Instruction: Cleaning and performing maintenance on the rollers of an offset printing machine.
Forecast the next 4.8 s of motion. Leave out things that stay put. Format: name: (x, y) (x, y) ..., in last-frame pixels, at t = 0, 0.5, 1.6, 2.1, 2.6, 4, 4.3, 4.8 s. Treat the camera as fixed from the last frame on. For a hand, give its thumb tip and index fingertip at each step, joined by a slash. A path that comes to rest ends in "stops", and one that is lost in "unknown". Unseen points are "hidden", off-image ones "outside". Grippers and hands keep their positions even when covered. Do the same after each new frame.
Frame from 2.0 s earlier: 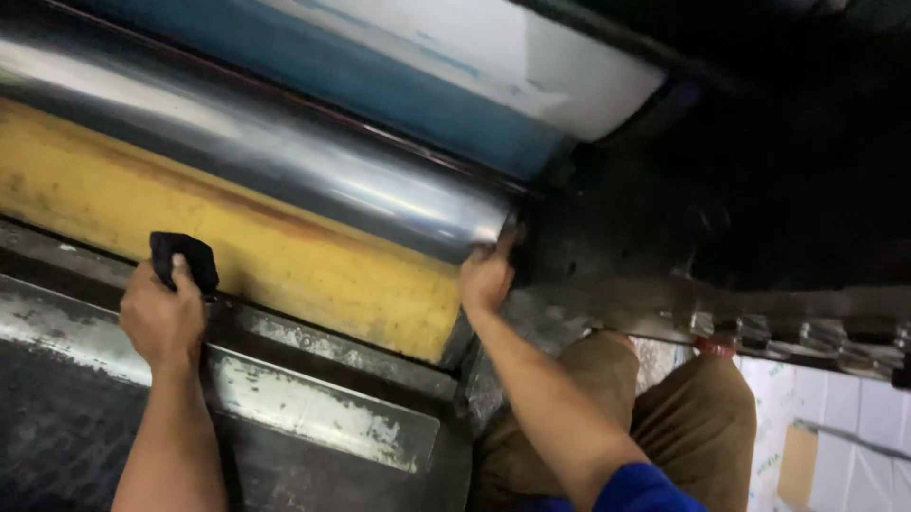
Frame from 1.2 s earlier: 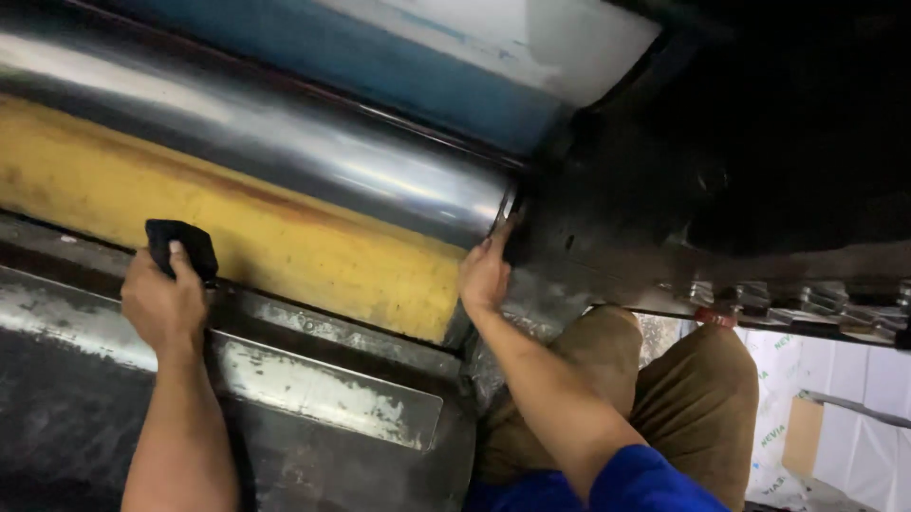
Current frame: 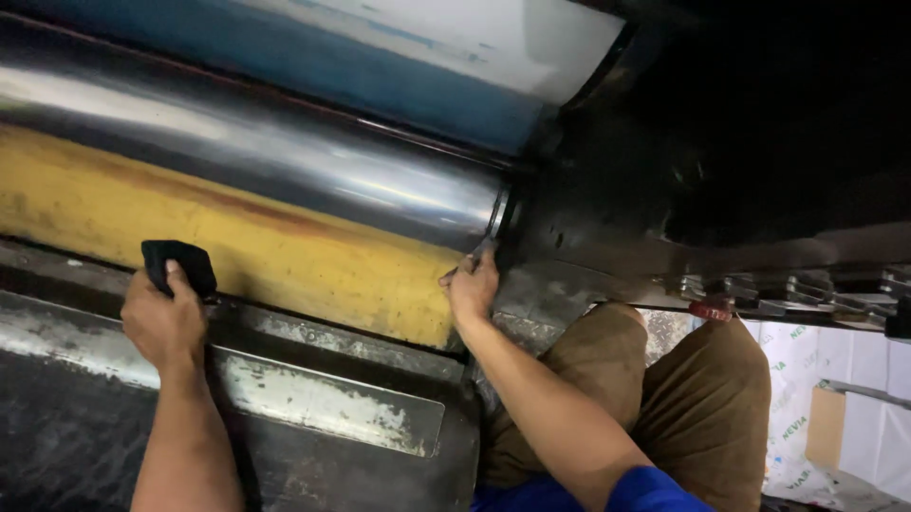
thin metal scraper blade: (480, 252) (487, 238) (496, 238) (494, 235) (491, 243) (497, 237) (494, 237) (500, 218)
right hand: (467, 257)/(473, 250) (474, 249)/(486, 233) (481, 254)/(504, 230) (475, 251)/(507, 219) (483, 269)/(496, 236) (488, 274)/(503, 229) (483, 277)/(503, 234) (486, 269)/(505, 229)

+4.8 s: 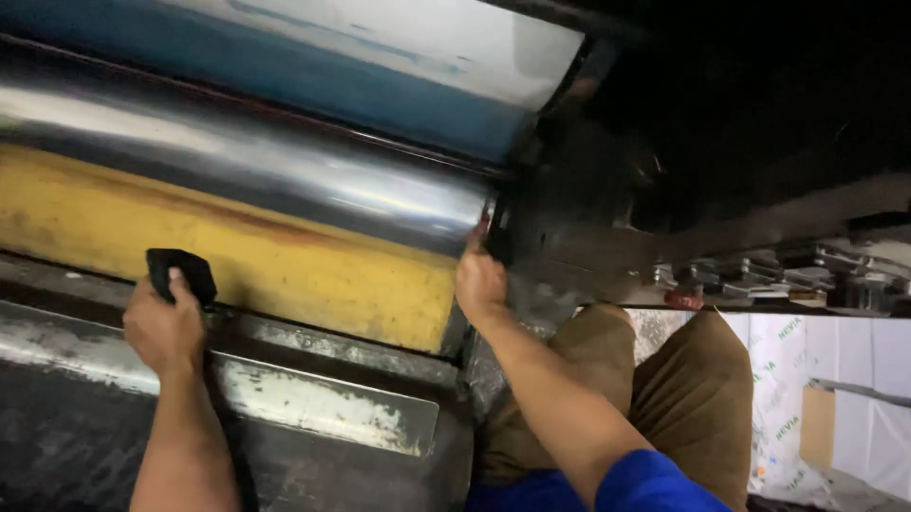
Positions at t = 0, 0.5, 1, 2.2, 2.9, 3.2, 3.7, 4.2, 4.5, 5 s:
thin metal scraper blade: (483, 222) (480, 234) (480, 239) (485, 244) (480, 231) (480, 229) (481, 238) (480, 227) stops
right hand: (471, 272)/(488, 232) (470, 271)/(489, 231) (471, 274)/(489, 229) (471, 256)/(494, 238) (463, 254)/(496, 223) (465, 251)/(490, 219) (467, 255)/(490, 223) (466, 245)/(488, 212) (465, 252)/(483, 223) (467, 277)/(484, 239)

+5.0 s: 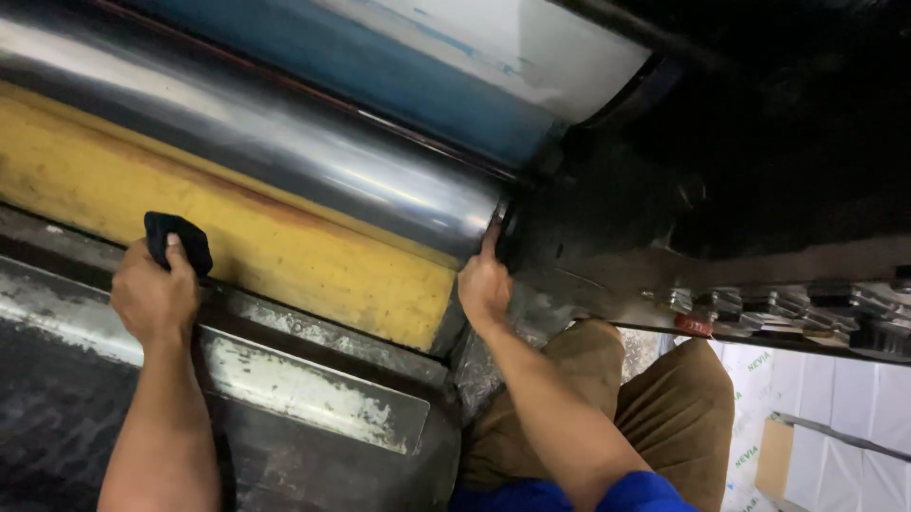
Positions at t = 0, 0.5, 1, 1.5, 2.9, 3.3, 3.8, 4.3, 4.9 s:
thin metal scraper blade: (494, 225) (498, 228) (497, 226) (492, 229) (486, 242) (490, 228) (491, 228) (495, 224) (499, 235)
right hand: (476, 274)/(498, 237) (474, 269)/(505, 222) (474, 262)/(508, 217) (473, 259)/(489, 239) (473, 235)/(485, 222) (474, 241)/(484, 228) (475, 242)/(490, 224) (478, 242)/(485, 227) (483, 249)/(495, 226)

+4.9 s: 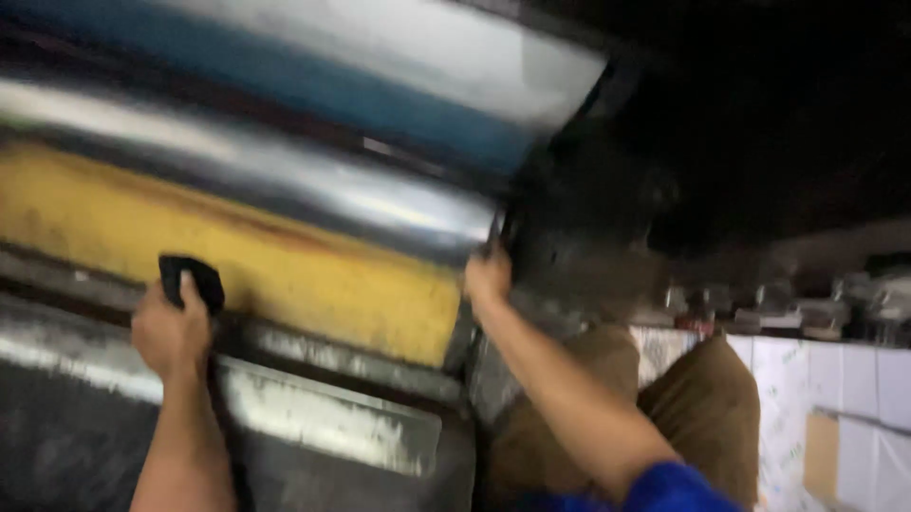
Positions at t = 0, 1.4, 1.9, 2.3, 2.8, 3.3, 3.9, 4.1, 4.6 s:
thin metal scraper blade: (490, 245) (485, 267) (484, 263) (494, 234) (493, 243) (492, 243) hidden hidden hidden
right hand: (476, 260)/(485, 237) (477, 261)/(485, 238) (475, 254)/(483, 242) (477, 257)/(485, 238) (479, 260)/(485, 248) (483, 254)/(488, 245) (478, 259)/(479, 246) (478, 250)/(481, 244) (478, 257)/(480, 255)

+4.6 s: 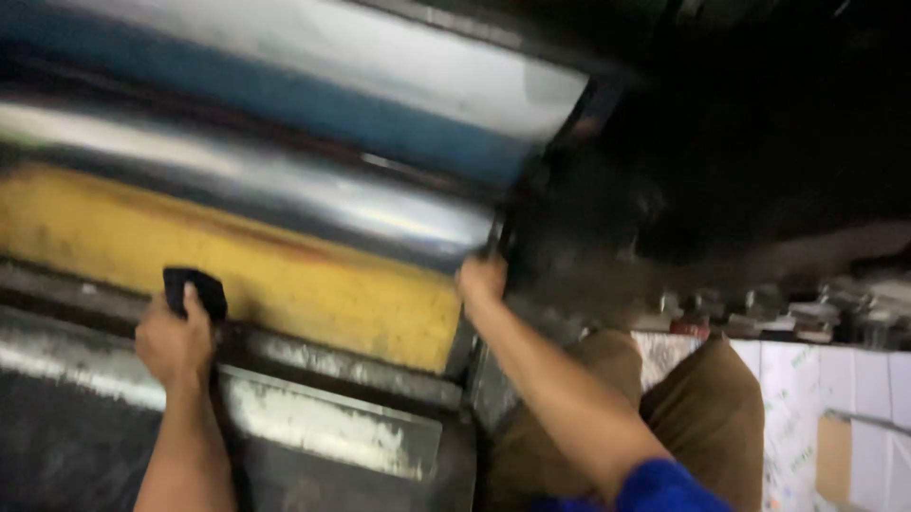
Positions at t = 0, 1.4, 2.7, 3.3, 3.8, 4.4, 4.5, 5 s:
black cleaning cloth: (195, 292) (193, 288) (224, 273) (486, 268) (442, 225) (363, 261) (353, 232) (386, 233)
thin metal scraper blade: hidden hidden (522, 371) (578, 386) (568, 390) (569, 392) (568, 392) (577, 392)
left hand: (192, 288)/(178, 299) (189, 293)/(175, 302) (242, 283)/(222, 271) (482, 302)/(498, 271) (457, 241)/(456, 214) (364, 274)/(363, 263) (365, 244)/(360, 224) (412, 253)/(422, 231)
right hand: (475, 260)/(478, 257) (474, 266)/(483, 249) (523, 399)/(532, 353) (574, 411)/(585, 372) (566, 416)/(573, 380) (568, 419)/(570, 384) (567, 421)/(568, 387) (577, 417)/(576, 388)

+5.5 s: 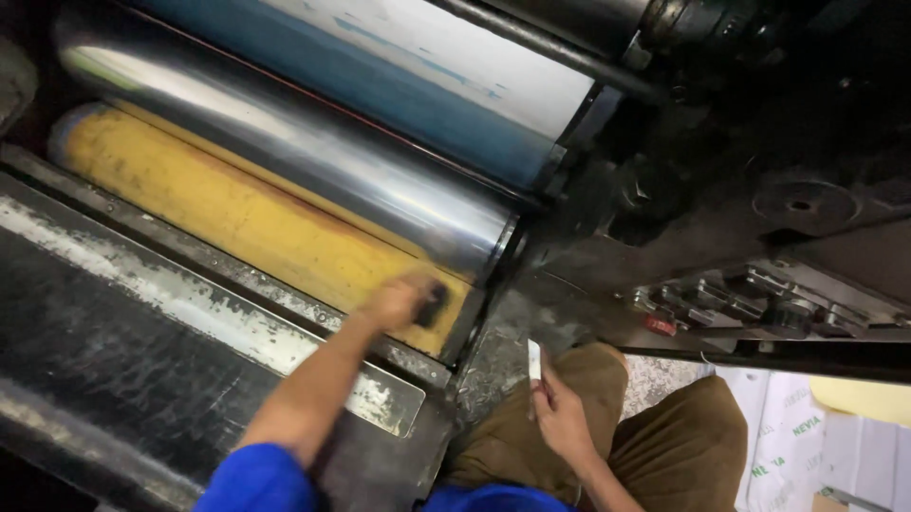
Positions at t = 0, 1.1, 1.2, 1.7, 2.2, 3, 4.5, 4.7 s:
black cleaning cloth: (431, 302) (275, 227) (271, 241) (268, 238) (268, 240) (273, 234) (272, 242) (270, 243)
thin metal scraper blade: (535, 361) (484, 251) (482, 261) (483, 254) (484, 253) (493, 246) stops
left hand: (421, 299)/(428, 286) (265, 233)/(254, 231) (264, 230)/(253, 227) (261, 236)/(251, 234) stops
right hand: (532, 384)/(540, 350) (473, 263)/(483, 246) (471, 267)/(476, 252) (474, 260)/(491, 245) (475, 259)/(486, 246) (476, 260)/(495, 241) (473, 263)/(501, 236) (473, 263)/(505, 233)

